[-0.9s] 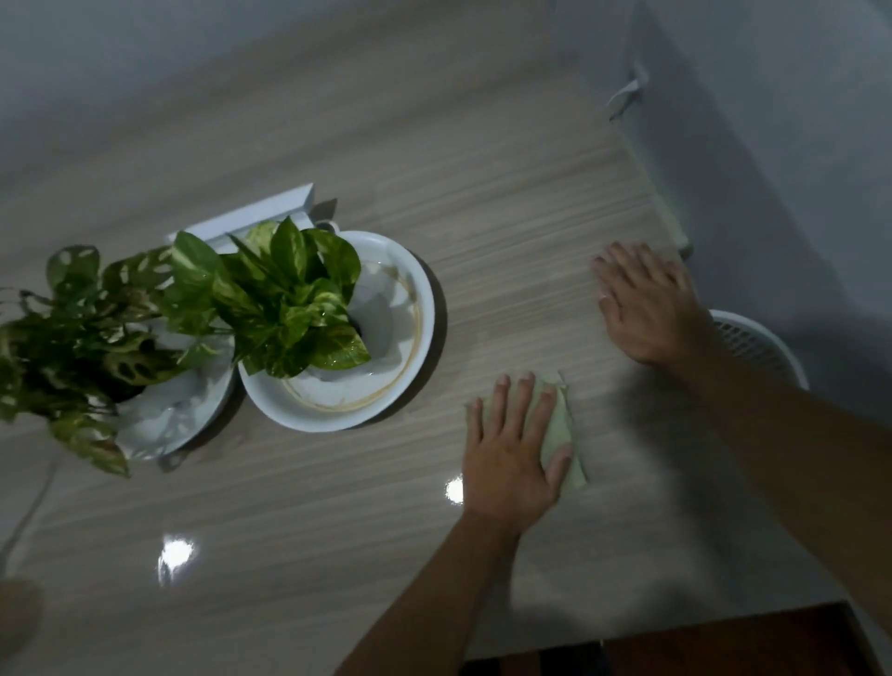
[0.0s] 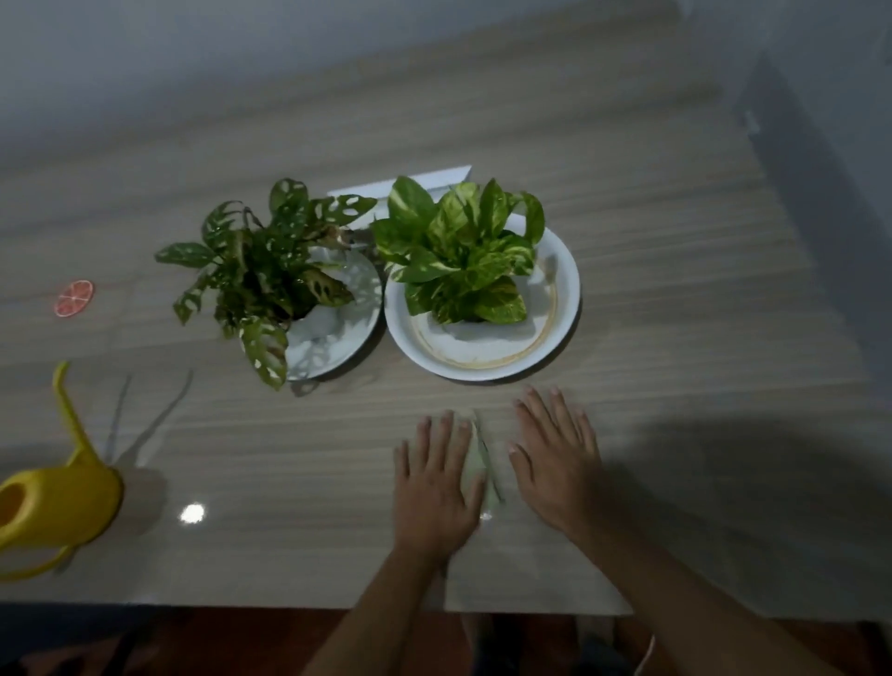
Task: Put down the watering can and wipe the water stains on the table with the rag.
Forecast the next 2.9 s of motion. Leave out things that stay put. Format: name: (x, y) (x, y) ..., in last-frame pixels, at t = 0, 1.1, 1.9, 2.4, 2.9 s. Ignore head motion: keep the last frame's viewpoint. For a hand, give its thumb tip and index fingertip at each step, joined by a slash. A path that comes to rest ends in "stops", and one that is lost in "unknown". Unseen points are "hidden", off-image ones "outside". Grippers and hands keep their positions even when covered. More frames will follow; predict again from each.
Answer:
light green rag: (457, 463) (420, 465) (444, 484) (432, 480) (184, 510)
left hand: (476, 471)/(458, 423) (428, 477)/(423, 423) (399, 480)/(380, 493) (389, 490)/(379, 489) (150, 517)/(135, 518)
right hand: (517, 445)/(522, 406) (478, 448)/(487, 407) (483, 458)/(512, 448) (446, 479)/(457, 482) (205, 508)/(204, 507)

